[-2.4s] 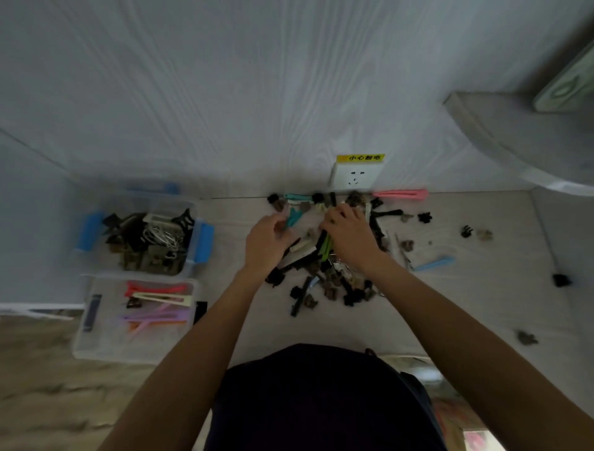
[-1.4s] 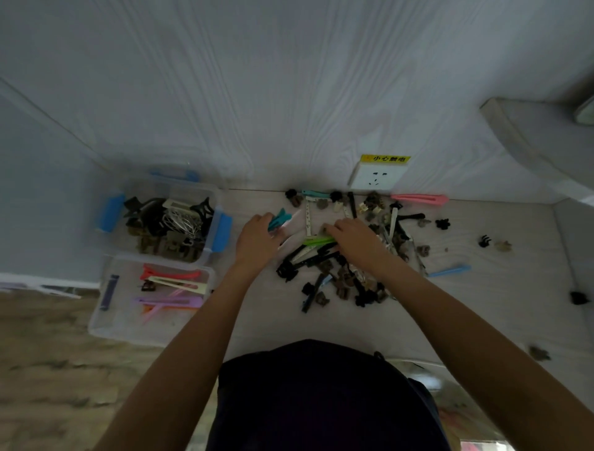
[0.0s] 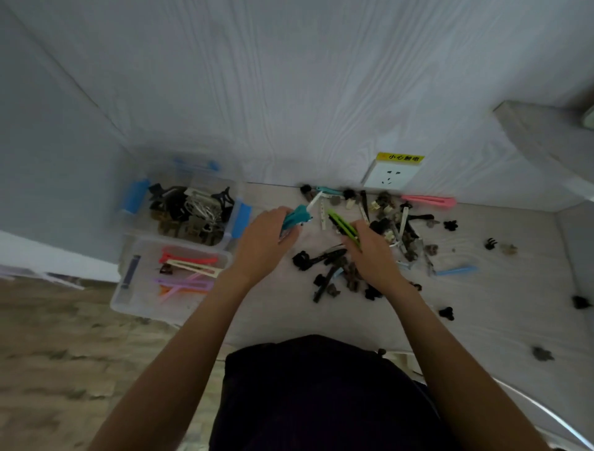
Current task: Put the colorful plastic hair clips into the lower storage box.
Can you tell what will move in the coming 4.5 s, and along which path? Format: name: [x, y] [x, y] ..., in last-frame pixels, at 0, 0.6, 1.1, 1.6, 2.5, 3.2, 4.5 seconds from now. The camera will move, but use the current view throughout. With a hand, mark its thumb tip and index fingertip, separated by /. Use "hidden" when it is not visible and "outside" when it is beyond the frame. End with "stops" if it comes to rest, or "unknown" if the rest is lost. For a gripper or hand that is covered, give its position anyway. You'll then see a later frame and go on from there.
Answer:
teal plastic hair clip: [296, 218] [176, 277] [211, 285] stops
lime green hair clip: [343, 226] [227, 238] [178, 262] [180, 296] stops
mint green hair clip: [329, 191] [329, 191] [329, 191] [329, 191] [329, 191] hidden [238, 242]
long black hair clip: [365, 205] [365, 205] [365, 205] [365, 205] [365, 205] [359, 206] [295, 226]
left hand: [298, 223]/[292, 213] [174, 282]/[176, 271] [141, 262]/[152, 263] [256, 246]/[264, 229] [314, 223]/[316, 212] [333, 206]/[328, 200] [226, 247]/[236, 235]
right hand: [341, 234]/[346, 233] [222, 250]/[226, 247] [184, 264]/[186, 250] [327, 253]/[323, 243] [355, 246]/[357, 243] [362, 221]/[365, 216] [287, 237]/[291, 234]

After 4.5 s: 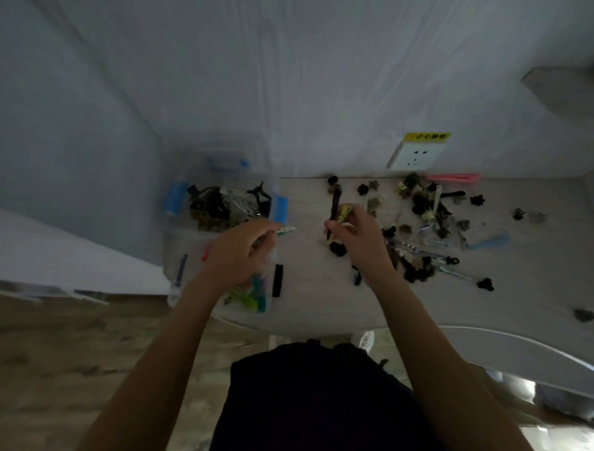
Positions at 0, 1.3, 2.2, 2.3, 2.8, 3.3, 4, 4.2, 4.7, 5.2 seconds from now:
long black hair clip: [334, 210] [203, 269] [203, 269] [203, 269] [203, 269] [203, 269] [203, 269] [203, 269] [203, 269] hidden
bunch of white and black hair clips: hidden hidden [364, 236] [365, 237] [358, 212] [337, 215] [366, 193] [362, 193] [354, 207] [299, 236]
bunch of black and brown long clips: hidden hidden hidden hidden [387, 231] [387, 231] [387, 215] [408, 213] [385, 231] [379, 244]
left hand: [276, 234]/[281, 224] [353, 247]/[356, 229] [362, 240]/[359, 223] [364, 235]/[359, 227] [356, 215]/[352, 217] [341, 222]/[331, 220] [376, 198]/[356, 197] [372, 204]/[358, 199] [349, 212]/[340, 213] [297, 240]/[293, 244]
right hand: [330, 220]/[333, 218] [366, 303]/[356, 285] [396, 251]/[384, 246] [400, 251]/[388, 246] [385, 269]/[381, 265] [402, 207]/[401, 206] [388, 220]/[396, 219] [405, 211]/[413, 211] [391, 227]/[393, 228] [372, 228]/[368, 236]

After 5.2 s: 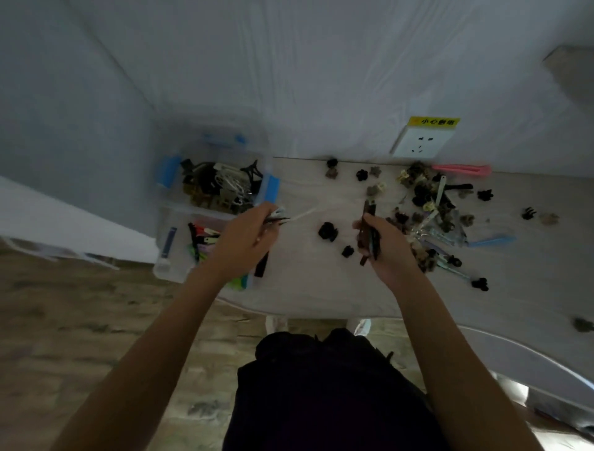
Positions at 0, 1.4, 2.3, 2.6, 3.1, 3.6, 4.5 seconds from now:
light blue hair clip: [491, 241] [491, 241] [480, 245] [477, 247] [492, 245] [469, 222] [475, 223]
bunch of black and brown long clips: [369, 232] [213, 241] stops
bunch of silver and black slim clips: hidden hidden [409, 221] [429, 212] [431, 234] [426, 241] [404, 211]
left hand: [280, 222]/[278, 225] [406, 260]/[413, 242] [403, 221]/[401, 211] [435, 209]/[427, 208] [428, 237]/[424, 219] [425, 242]/[419, 228] [397, 220]/[392, 203]
right hand: [364, 215]/[358, 223] [462, 297]/[459, 283] [493, 253]/[493, 252] [488, 252]/[483, 248] [490, 262]/[493, 248] [470, 228]/[473, 225] [473, 226]/[478, 229]

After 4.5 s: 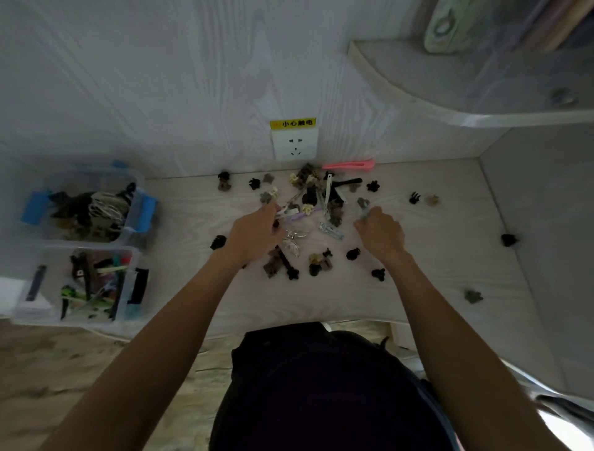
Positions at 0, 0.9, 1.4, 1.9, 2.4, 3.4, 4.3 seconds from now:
light blue hair clip: [364, 215] [353, 221] [346, 225] [240, 258] [92, 247] [99, 276] [99, 276]
bunch of silver and black slim clips: [286, 213] [290, 241] [269, 211] [94, 270] [95, 283] [93, 293] [93, 293]
lilac hair clip: [297, 216] [297, 216] [297, 216] [297, 216] [297, 216] [297, 216] [281, 208]
left hand: [282, 222]/[278, 207] [283, 240]/[286, 229] [263, 225]/[261, 232] [81, 271]/[96, 254] [76, 298]/[77, 276] [288, 216]/[288, 199] [281, 210]/[279, 207]
right hand: [360, 218]/[369, 220] [332, 225]/[343, 225] [333, 225]/[339, 232] [223, 250]/[225, 268] [76, 260]/[88, 259] [330, 223]/[329, 207] [336, 194]/[325, 188]

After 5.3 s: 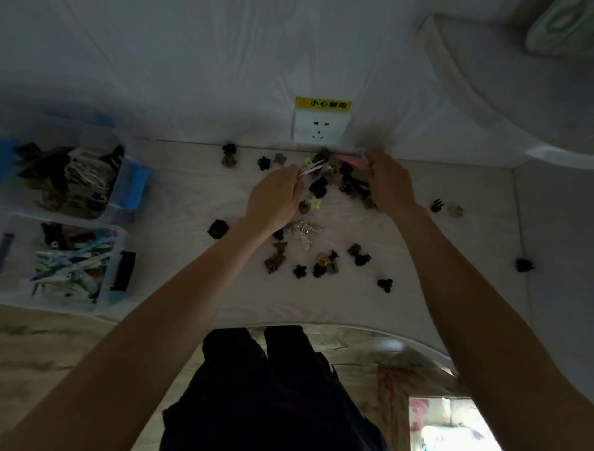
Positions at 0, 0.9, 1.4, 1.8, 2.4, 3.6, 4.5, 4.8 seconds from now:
long pink hair clip: [355, 162] [368, 179] [364, 181] [370, 195] [377, 198] [93, 210] [69, 253] [55, 249]
lilac hair clip: [312, 168] [331, 176] [343, 197] [337, 198] [343, 196] [58, 247] hidden hidden
left hand: [301, 173]/[295, 185] [325, 182]/[315, 179] [332, 201]/[326, 194] [322, 194]/[319, 194] [325, 186]/[325, 185] [50, 255]/[50, 231] outside outside
right hand: [364, 165]/[369, 165] [372, 184]/[377, 186] [363, 189]/[370, 187] [366, 203]/[375, 212] [374, 204]/[381, 211] [74, 231]/[93, 233] [64, 280]/[64, 268] [31, 291]/[25, 288]

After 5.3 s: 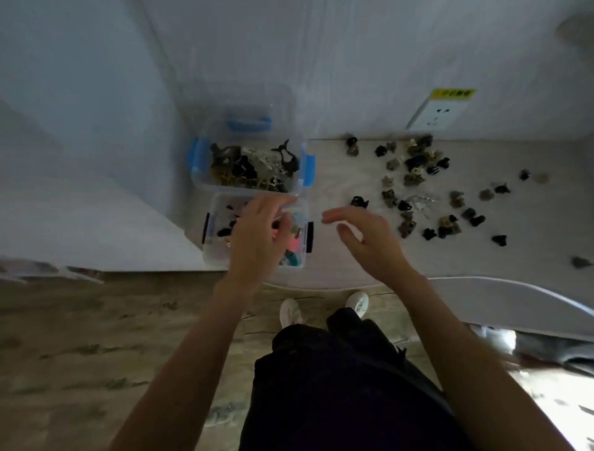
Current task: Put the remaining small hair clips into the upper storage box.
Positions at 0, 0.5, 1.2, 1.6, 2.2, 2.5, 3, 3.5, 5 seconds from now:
bunch of small dark claw clips: [442, 224] [442, 224] [465, 216] [472, 217] [475, 214] [468, 216] [462, 223] [459, 217] [234, 156]
small black toothed claw clip: [524, 174] [524, 174] [524, 174] [524, 174] [511, 177] [486, 192] stops
left hand: [286, 210]/[290, 196] [411, 249]/[380, 194] [477, 245]/[459, 194] [489, 239]/[470, 195] [492, 231]/[471, 188] [487, 238]/[462, 190] [464, 232]/[454, 207] [460, 222]/[457, 206] [227, 160]/[216, 144]
right hand: [340, 223]/[325, 216] [500, 268]/[511, 250] [482, 216]/[486, 199] [593, 222]/outside [517, 180]/[505, 175] [482, 217]/[487, 194] [462, 236]/[476, 208] [459, 227]/[460, 209] [257, 150]/[237, 136]

